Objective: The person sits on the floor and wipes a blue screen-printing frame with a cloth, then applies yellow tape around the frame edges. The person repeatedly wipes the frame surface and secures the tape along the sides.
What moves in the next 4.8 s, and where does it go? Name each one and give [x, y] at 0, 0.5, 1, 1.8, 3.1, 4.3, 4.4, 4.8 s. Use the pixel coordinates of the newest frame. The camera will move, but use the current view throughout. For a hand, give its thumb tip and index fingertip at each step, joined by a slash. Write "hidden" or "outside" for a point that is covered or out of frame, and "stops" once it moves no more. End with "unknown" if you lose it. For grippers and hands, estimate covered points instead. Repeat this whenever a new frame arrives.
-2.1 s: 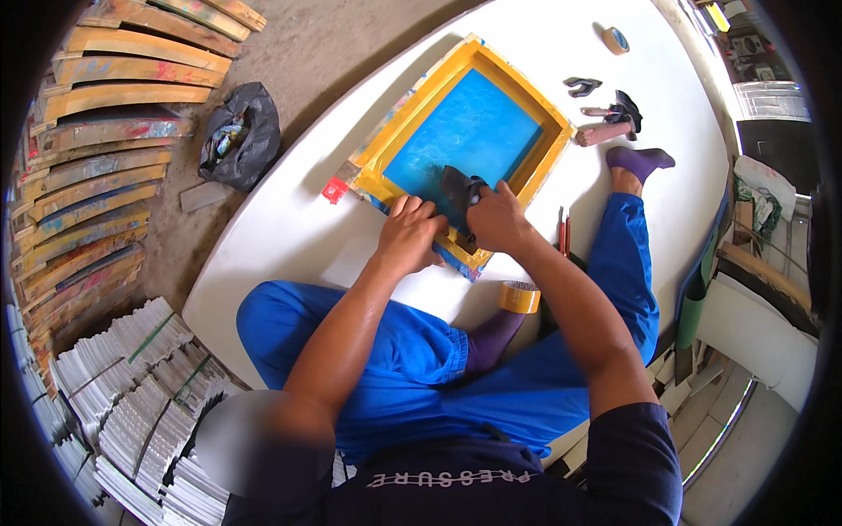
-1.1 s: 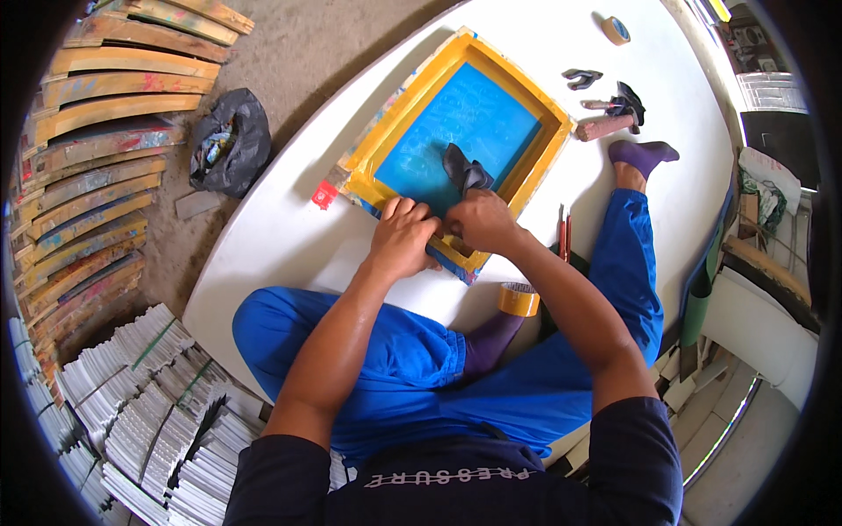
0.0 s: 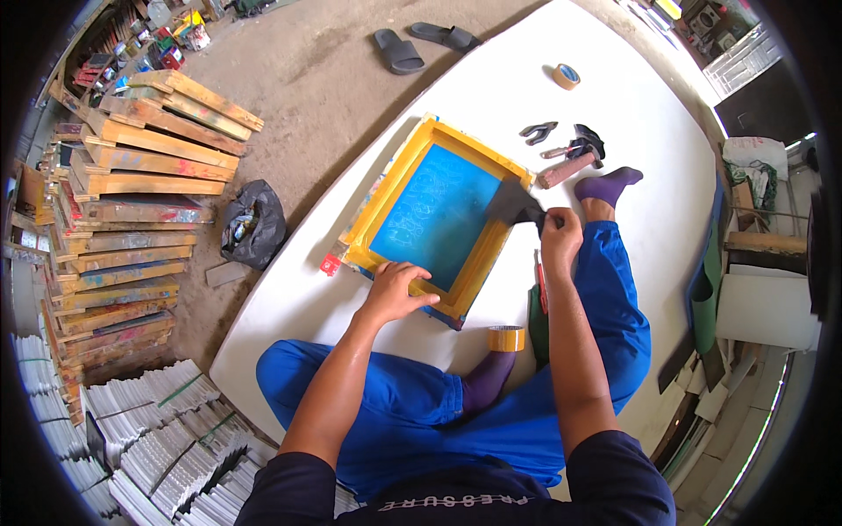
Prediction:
yellow-edged screen-printing frame with blue mesh: [435, 217] [437, 216] [453, 125] [481, 155] [458, 225] [491, 190] [511, 187] [555, 211]
dark gray cloth: [516, 205] [557, 226] stops
yellow tape roll: [507, 339] [507, 339] [507, 339] [507, 339] [496, 312] hidden hidden hidden
left hand: [436, 297]/[427, 280] [373, 214]/[355, 197] [344, 172]/[318, 149] [377, 195]/[337, 149] [435, 234]/[449, 204] [383, 208]/[324, 174] [374, 208]/[335, 173] [376, 262]/[338, 187]
right hand: [549, 220]/[549, 214] [483, 237]/[503, 241] [503, 192]/[532, 182] [493, 205]/[514, 201] [501, 315]/[505, 297] [592, 274]/[591, 239] [607, 272]/[602, 237] [627, 274]/[643, 233]

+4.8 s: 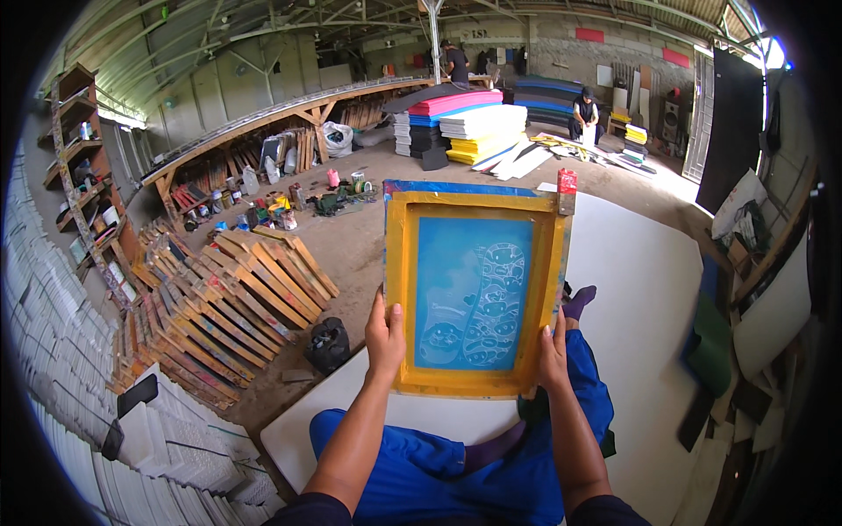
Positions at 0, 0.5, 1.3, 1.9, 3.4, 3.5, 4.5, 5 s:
yellow-edged screen-printing frame with blue mesh: [471, 292] [476, 293] [427, 348] [426, 338] [441, 342] [438, 342] [444, 337] [434, 337]
dark gray cloth: [533, 342] [533, 342] [533, 342] [533, 347] [451, 283] [444, 287] [495, 289] [474, 314]
left hand: [396, 304]/[386, 283] [395, 306]/[387, 282] [352, 327]/[353, 318] [359, 308]/[353, 292] [408, 301]/[402, 297] [408, 302]/[402, 298] [403, 304]/[398, 297] [384, 301]/[385, 297]
right hand: [547, 327]/[556, 304] [553, 329]/[557, 309] [488, 355]/[486, 344] [532, 366]/[541, 356] [439, 300]/[440, 296] [434, 301]/[436, 297] [503, 288]/[504, 289] [478, 315]/[479, 315]

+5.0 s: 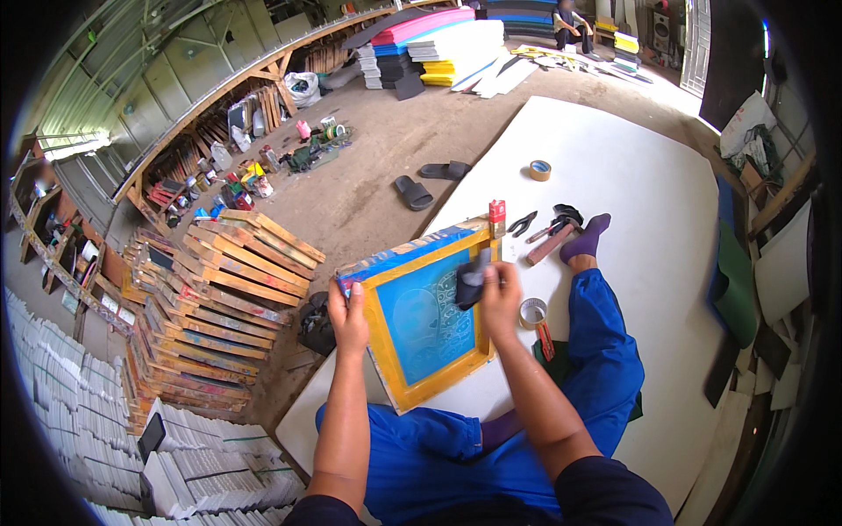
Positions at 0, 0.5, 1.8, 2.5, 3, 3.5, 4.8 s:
dark gray cloth: [472, 280] [516, 277] [497, 254] [496, 299] [488, 287] [493, 284] [490, 299]
left hand: [357, 282]/[359, 275] [348, 290]/[342, 268] [357, 280]/[352, 280] [362, 293]/[355, 295] [353, 301]/[346, 300] [353, 303]/[345, 303] [354, 292]/[347, 294]
right hand: [478, 274]/[480, 274] [521, 267]/[529, 260] [496, 261]/[498, 254] [461, 282]/[476, 263] [478, 288]/[487, 281] [488, 273]/[494, 270] [489, 269]/[499, 261]

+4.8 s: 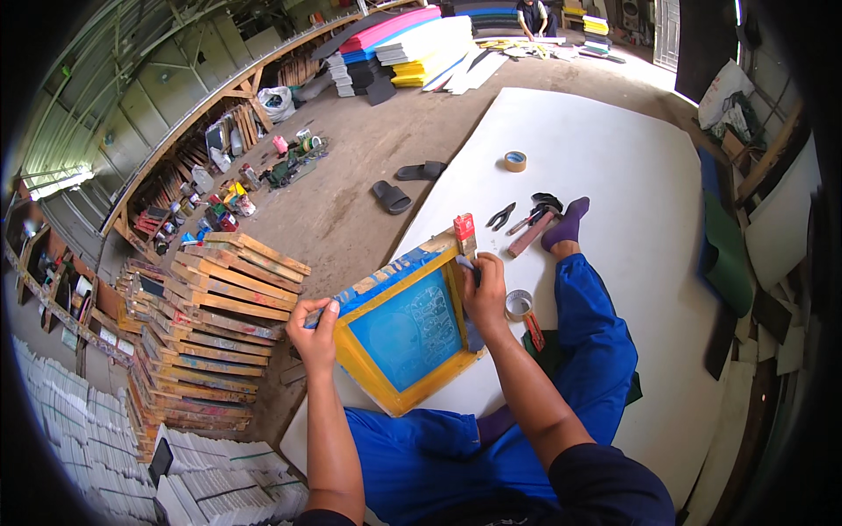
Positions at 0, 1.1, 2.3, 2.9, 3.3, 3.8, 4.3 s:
yellow-edged screen-printing frame with blue mesh: [407, 329] [398, 325] [426, 312] [580, 290] [706, 327] [779, 363] hidden
dark gray cloth: [470, 296] [509, 269] hidden hidden hidden [616, 322] hidden
left hand: [333, 303]/[327, 305] [319, 299]/[317, 301] [330, 298]/[338, 285] [453, 245]/[441, 215] [628, 250]/[616, 208] [759, 283]/[750, 227] unknown
right hand: [466, 267]/[475, 258] [541, 209]/[545, 211] [510, 284]/[500, 269] [698, 328]/[683, 299] [762, 395]/[760, 363] unknown

